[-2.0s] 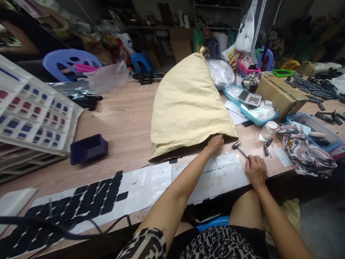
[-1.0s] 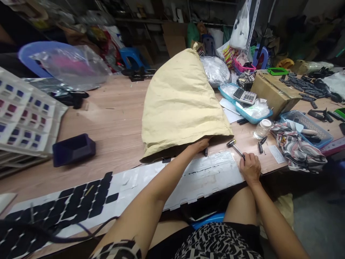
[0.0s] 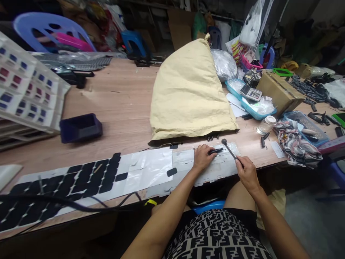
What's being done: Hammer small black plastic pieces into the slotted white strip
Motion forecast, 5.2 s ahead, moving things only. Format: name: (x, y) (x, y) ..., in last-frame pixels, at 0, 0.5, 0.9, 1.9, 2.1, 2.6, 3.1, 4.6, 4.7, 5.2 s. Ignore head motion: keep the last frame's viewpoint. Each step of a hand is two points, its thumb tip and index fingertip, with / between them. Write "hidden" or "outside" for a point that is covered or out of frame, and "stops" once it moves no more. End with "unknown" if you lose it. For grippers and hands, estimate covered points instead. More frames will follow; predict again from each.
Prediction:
small metal hammer: (230, 151) (224, 155) (240, 144) (248, 142) (247, 142) (245, 145) (232, 155) (240, 145) (241, 145) (236, 149)
black plastic piece: hidden hidden hidden hidden hidden hidden hidden (208, 137) (207, 138) (214, 153)
left hand: (216, 153)/(215, 150) (216, 153)/(216, 150) (216, 158)/(216, 154) (236, 129)/(232, 130) (234, 131)/(233, 130) (218, 155)/(219, 151) (219, 153)/(220, 150) (210, 137)/(209, 138) (208, 140)/(207, 140) (212, 156)/(212, 153)
right hand: (237, 160)/(234, 157) (231, 165)/(227, 162) (246, 151)/(245, 149) (252, 150)/(252, 147) (252, 151)/(252, 147) (249, 153)/(248, 149) (239, 163)/(236, 160) (246, 153)/(246, 150) (245, 153)/(246, 150) (241, 158)/(238, 154)

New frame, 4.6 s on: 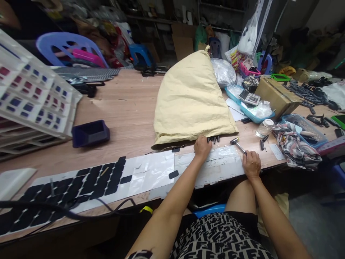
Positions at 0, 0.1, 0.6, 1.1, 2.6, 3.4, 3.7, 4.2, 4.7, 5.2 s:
small metal hammer: (240, 147) (240, 148) (235, 151) (222, 160) (244, 146) (223, 157) (220, 158) (244, 145) stops
black plastic piece: (208, 140) (208, 141) (214, 156) (211, 156) hidden hidden hidden hidden hidden hidden
black plastic piece: hidden hidden hidden hidden hidden (211, 153) (209, 154) (217, 173) hidden hidden
left hand: (210, 140)/(209, 141) (209, 143)/(208, 143) (212, 158)/(212, 155) (212, 158)/(213, 155) (213, 136)/(211, 137) (213, 156)/(212, 153) (213, 155)/(213, 153) (216, 176)/(217, 173) (214, 203)/(216, 199) (217, 138)/(216, 140)
right hand: (245, 155)/(246, 152) (245, 155)/(245, 152) (241, 160)/(238, 156) (229, 168)/(227, 164) (248, 154)/(249, 152) (230, 164)/(227, 160) (227, 166)/(224, 162) (249, 152)/(249, 150) stops

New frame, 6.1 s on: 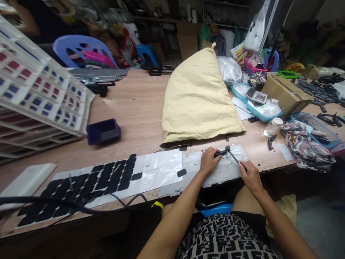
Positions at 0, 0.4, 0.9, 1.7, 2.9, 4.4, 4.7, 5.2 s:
small metal hammer: (234, 157) (233, 154) (252, 143) (251, 144) (230, 155) (247, 147) stops
black plastic piece: (220, 153) (221, 152) (227, 196) hidden hidden hidden hidden hidden
black plastic piece: hidden hidden hidden (226, 137) (218, 152) hidden hidden hidden
black plastic piece: hidden hidden hidden hidden hidden hidden (228, 136) (224, 153)
left hand: (220, 156)/(221, 153) (221, 155)/(221, 152) (223, 200)/(225, 194) (229, 136)/(226, 138) (221, 153)/(221, 151) (232, 140)/(230, 141) (231, 136)/(228, 140) (222, 155)/(221, 152)
right hand: (241, 164)/(238, 162) (240, 161)/(238, 160) (256, 150)/(257, 148) (256, 151)/(257, 150) (238, 164)/(234, 160) (252, 154)/(252, 151) stops

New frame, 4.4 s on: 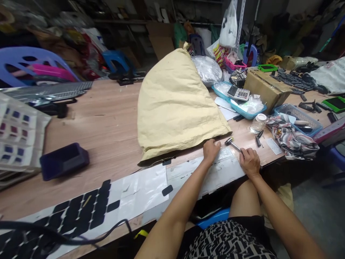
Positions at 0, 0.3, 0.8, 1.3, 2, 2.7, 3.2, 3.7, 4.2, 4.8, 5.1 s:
small metal hammer: (236, 147) (236, 147) (236, 146) (220, 159) (231, 146) (237, 143) (237, 143) (237, 144) (236, 145) (224, 158) (220, 161)
black plastic piece: hidden (215, 138) (213, 157) (209, 156) (211, 155) hidden hidden hidden hidden hidden hidden
left hand: (219, 142)/(218, 142) (218, 138)/(216, 142) (211, 160)/(209, 157) (211, 158)/(211, 155) (211, 157)/(211, 155) (213, 209)/(216, 199) (194, 140)/(194, 132) (204, 135)/(202, 135) (209, 160)/(209, 157) (210, 158)/(211, 155) (210, 159)/(211, 155)
right hand: (242, 153)/(241, 149) (242, 153)/(241, 150) (242, 152)/(241, 148) (229, 167)/(225, 162) (239, 153)/(237, 150) (243, 150)/(243, 146) (243, 151)/(243, 147) (244, 151)/(243, 148) (243, 152)/(242, 149) (231, 165)/(228, 162) (228, 166)/(225, 163)

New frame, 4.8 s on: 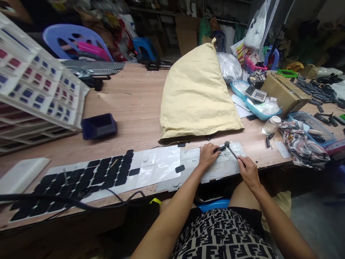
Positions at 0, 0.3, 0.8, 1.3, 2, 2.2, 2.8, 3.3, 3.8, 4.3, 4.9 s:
small metal hammer: (233, 153) (229, 154) (247, 144) (246, 144) (246, 144) (242, 146) (232, 153) (245, 142) stops
black plastic piece: (219, 149) (217, 150) (223, 161) hidden hidden hidden hidden hidden hidden hidden hidden
left hand: (220, 151)/(220, 148) (219, 151)/(220, 148) (220, 163)/(222, 159) (217, 183)/(221, 178) (217, 152)/(216, 150) (219, 152)/(218, 150) (219, 152)/(218, 150) (219, 153)/(218, 151) (214, 196)/(216, 188) (210, 135)/(208, 131) (219, 156)/(218, 154)
right hand: (239, 160)/(236, 157) (236, 160)/(233, 157) (252, 151)/(252, 148) (251, 151)/(252, 148) (252, 152)/(251, 149) (248, 154)/(246, 151) (238, 161)/(235, 158) (251, 149)/(250, 147) (254, 149)/(254, 146) stops

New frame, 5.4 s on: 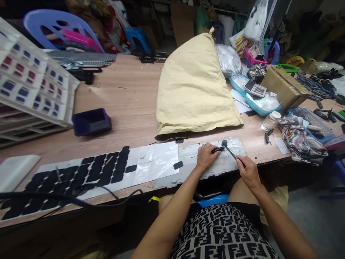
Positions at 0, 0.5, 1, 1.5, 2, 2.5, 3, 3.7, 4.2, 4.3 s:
small metal hammer: (231, 152) (230, 152) (248, 140) (247, 140) (247, 141) (246, 142) (230, 151) (248, 140) stops
black plastic piece: (218, 150) (218, 150) (225, 192) hidden hidden hidden hidden hidden hidden hidden
left hand: (219, 151)/(219, 149) (219, 151)/(219, 149) (220, 193)/(224, 187) (223, 174)/(225, 172) (217, 126)/(214, 127) (217, 149)/(217, 146) (218, 148)/(219, 145) (219, 149)/(219, 146) (210, 193)/(212, 186) (212, 197)/(215, 189)
right hand: (238, 160)/(235, 157) (237, 158)/(234, 155) (252, 147)/(252, 145) (252, 148)/(252, 145) (252, 149)/(252, 146) (252, 149)/(250, 147) (237, 157)/(234, 155) (253, 146)/(253, 144) stops

